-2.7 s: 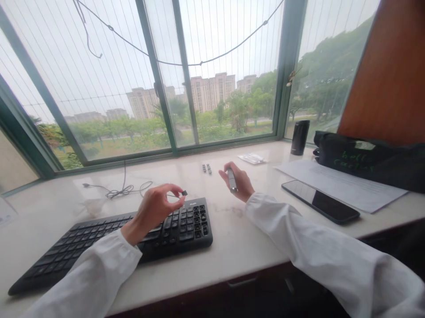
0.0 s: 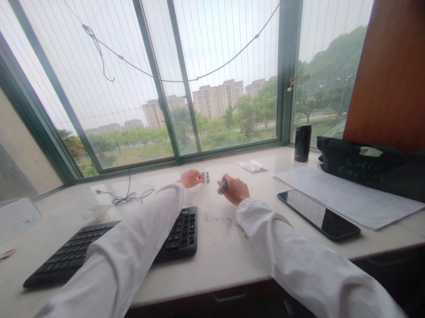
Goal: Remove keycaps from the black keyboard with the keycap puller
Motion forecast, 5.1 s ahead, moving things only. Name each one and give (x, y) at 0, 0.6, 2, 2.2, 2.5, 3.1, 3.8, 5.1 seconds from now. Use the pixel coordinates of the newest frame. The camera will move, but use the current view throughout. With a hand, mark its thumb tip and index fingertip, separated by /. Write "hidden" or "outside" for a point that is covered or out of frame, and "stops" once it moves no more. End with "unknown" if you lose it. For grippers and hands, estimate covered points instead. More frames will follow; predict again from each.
grey keycap puller with wire loops: (222, 186) (223, 186) (234, 175) (231, 173) (184, 178) (186, 187) (182, 191) (186, 189)
left hand: (203, 179)/(202, 177) (202, 180)/(201, 178) (168, 196)/(164, 203) (170, 198)/(165, 203) (170, 198)/(165, 203) (172, 200)/(164, 209) (172, 209)/(180, 211) (179, 213)/(179, 216)
right hand: (220, 182)/(223, 184) (220, 182)/(223, 184) (220, 179)/(223, 182) (213, 179)/(215, 182) (171, 196)/(180, 194) (175, 208)/(181, 208) (175, 212)/(179, 210) (174, 208)/(183, 212)

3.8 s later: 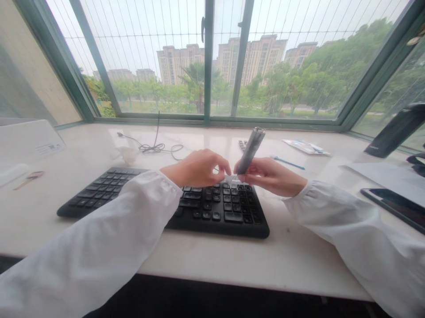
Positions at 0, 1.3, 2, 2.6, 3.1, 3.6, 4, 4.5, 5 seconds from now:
left hand: (222, 173)/(230, 177) (237, 180)/(231, 183) (235, 178)/(232, 182) (234, 176)/(234, 178) (236, 178)/(232, 182) (234, 175)/(229, 181) (231, 176)/(232, 180) stops
right hand: (238, 179)/(235, 177) (233, 172)/(236, 179) (233, 171)/(239, 183) (234, 170)/(238, 179) (235, 173)/(239, 184) (230, 171)/(240, 182) (235, 181)/(238, 180) stops

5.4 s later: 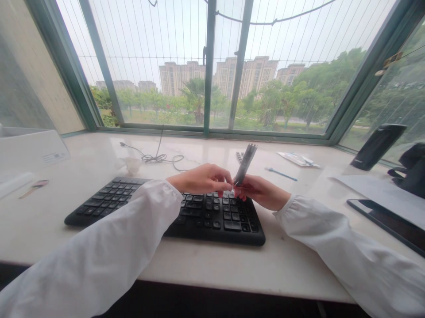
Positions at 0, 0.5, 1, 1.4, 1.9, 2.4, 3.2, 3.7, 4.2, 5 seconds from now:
grey keycap puller with wire loops: (244, 166) (241, 166) (238, 164) (237, 163) (235, 164) (239, 174) (236, 165) (238, 169) stops
left hand: (232, 188)/(231, 193) (232, 191)/(233, 193) (230, 190)/(233, 190) (232, 191)/(230, 191) (229, 192)/(229, 192) (229, 192)/(226, 195) (226, 189)/(228, 193) (224, 190)/(229, 193) (234, 198)/(228, 193) (232, 238)/(234, 196)
right hand: (234, 193)/(235, 192) (234, 191)/(232, 187) (232, 186)/(230, 180) (230, 183)/(228, 179) (228, 185)/(227, 179) (240, 190)/(232, 189) (232, 188)/(228, 188) (232, 193)/(230, 191) (232, 187)/(229, 187) (232, 188)/(232, 187)

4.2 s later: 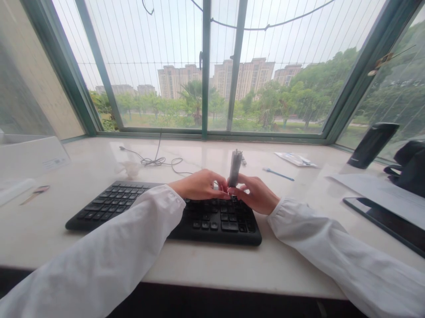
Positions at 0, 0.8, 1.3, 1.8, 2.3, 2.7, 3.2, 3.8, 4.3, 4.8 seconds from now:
grey keycap puller with wire loops: (234, 170) (235, 172) (236, 172) (234, 167) (235, 172) (236, 172) (254, 149) (249, 164) (249, 169) (251, 172)
left hand: (231, 199)/(226, 195) (229, 239)/(231, 197) (228, 238)/(231, 199) (224, 235)/(227, 197) (225, 235)/(232, 197) (225, 236)/(231, 195) (226, 236)/(226, 195) (235, 211)/(228, 193) (233, 187)/(229, 191) (229, 188)/(231, 194)
right hand: (228, 189)/(226, 189) (229, 190)/(229, 189) (229, 191)/(230, 191) (228, 184)/(229, 186) (229, 189)/(229, 188) (229, 190)/(230, 189) (240, 165)/(242, 169) (230, 181)/(237, 177) (230, 189)/(242, 185) (230, 193)/(247, 186)

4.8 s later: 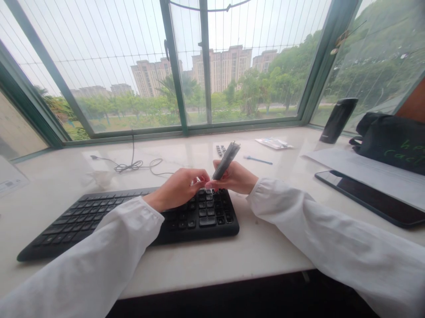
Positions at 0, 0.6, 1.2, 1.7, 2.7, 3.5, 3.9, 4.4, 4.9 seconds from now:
grey keycap puller with wire loops: (225, 163) (225, 162) (224, 164) (225, 163) (233, 172) (218, 160) (223, 160) (221, 160) (207, 159)
left hand: (206, 182)/(210, 188) (199, 181)/(202, 185) (201, 189)/(202, 193) (202, 186)/(203, 189) stops
right hand: (205, 188)/(224, 177) (206, 186)/(222, 177) (211, 188)/(218, 181) (208, 188)/(220, 178) (210, 189)/(216, 183) (206, 187)/(210, 183) (209, 187)/(212, 182) (208, 186)/(210, 182) (208, 185)/(208, 176)

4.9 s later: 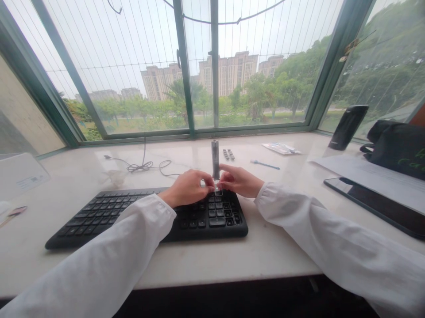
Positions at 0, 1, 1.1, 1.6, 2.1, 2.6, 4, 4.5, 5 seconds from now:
grey keycap puller with wire loops: (216, 162) (209, 162) (210, 163) (212, 163) (212, 162) (212, 162) (210, 170) stops

